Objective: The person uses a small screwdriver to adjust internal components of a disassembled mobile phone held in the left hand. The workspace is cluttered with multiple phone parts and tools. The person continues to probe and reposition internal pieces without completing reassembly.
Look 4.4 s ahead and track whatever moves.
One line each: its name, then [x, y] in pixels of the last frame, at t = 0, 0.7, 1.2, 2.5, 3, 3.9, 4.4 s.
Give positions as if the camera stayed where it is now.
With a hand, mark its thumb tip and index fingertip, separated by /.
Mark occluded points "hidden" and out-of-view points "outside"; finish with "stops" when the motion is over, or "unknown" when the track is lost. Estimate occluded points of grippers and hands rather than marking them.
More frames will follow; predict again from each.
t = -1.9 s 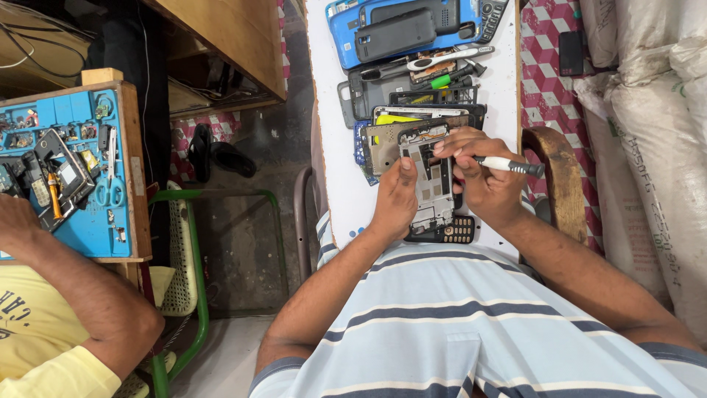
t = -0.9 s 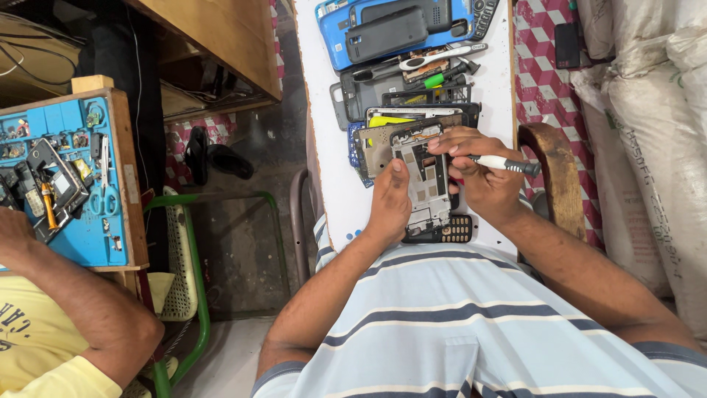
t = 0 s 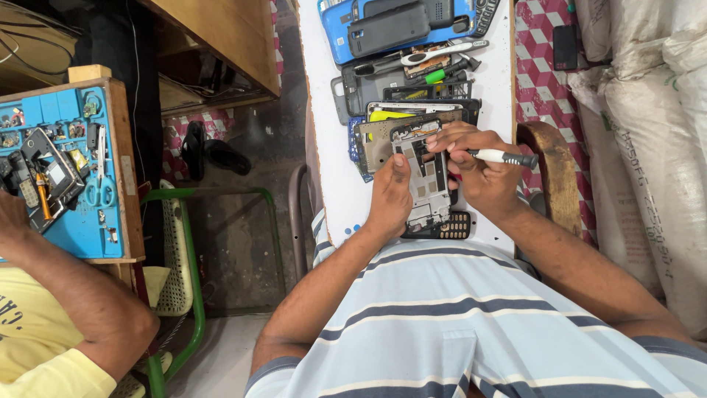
small white and black screwdriver: [482, 155] [500, 160] [516, 169] [470, 223] stops
left hand: [396, 157]/[438, 155] [390, 155]/[446, 151] [384, 150]/[446, 149] [393, 155]/[446, 142] [392, 155]/[448, 145] [392, 157]/[440, 139] [392, 158]/[440, 134]
right hand: [453, 154]/[455, 150] [481, 172]/[472, 155] [493, 175]/[483, 153] [453, 220]/[449, 207] [454, 218]/[448, 206] [457, 216]/[453, 203] [454, 218]/[448, 205]

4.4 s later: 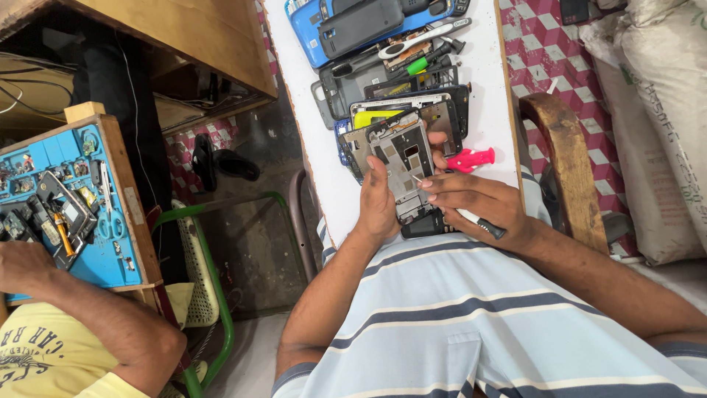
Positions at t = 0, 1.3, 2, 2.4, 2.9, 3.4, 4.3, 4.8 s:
disassembled smartphone frame: [405, 169] [410, 168] [412, 172] [409, 165] [413, 157] [400, 165] [400, 175] [401, 176]
small white and black screwdriver: [460, 210] [466, 206] [489, 190] [595, 347] hidden hidden hidden hidden
left hand: [367, 159]/[421, 124] [369, 158]/[430, 133] [368, 157]/[431, 136] [366, 153]/[431, 137] [370, 140]/[432, 123] [357, 149]/[417, 130] [358, 159]/[425, 151] [358, 162]/[425, 152]
right hand: [445, 210]/[434, 199] [451, 205]/[441, 195] [467, 195]/[459, 187] outside/[697, 374] outside outside/[700, 397] outside outside

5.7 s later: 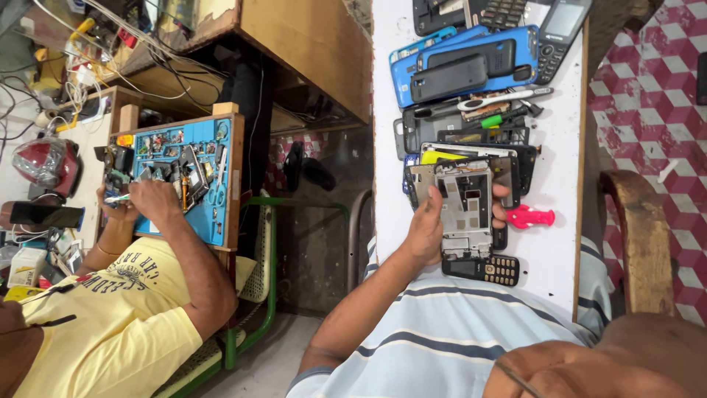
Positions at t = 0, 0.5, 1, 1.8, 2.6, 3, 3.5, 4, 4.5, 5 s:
disassembled smartphone frame: [464, 210] [461, 209] [463, 215] [468, 210] [466, 208] [475, 207] stops
small white and black screwdriver: [524, 387] [509, 388] [496, 273] [520, 246] [515, 251] [523, 251] [522, 250] [526, 252] [524, 252] [518, 252]
left hand: [428, 187]/[496, 193] [422, 186]/[494, 193] [428, 185]/[496, 195] [431, 176]/[498, 191] [430, 183]/[506, 183] [441, 182]/[509, 181] [444, 184]/[505, 172] stops
right hand: outside outside [520, 330]/[501, 305] [507, 247]/[506, 222] [505, 245]/[505, 227] [510, 242]/[509, 228] [509, 243]/[507, 228] [513, 243]/[510, 229] [510, 243]/[505, 226] [504, 241]/[498, 221]

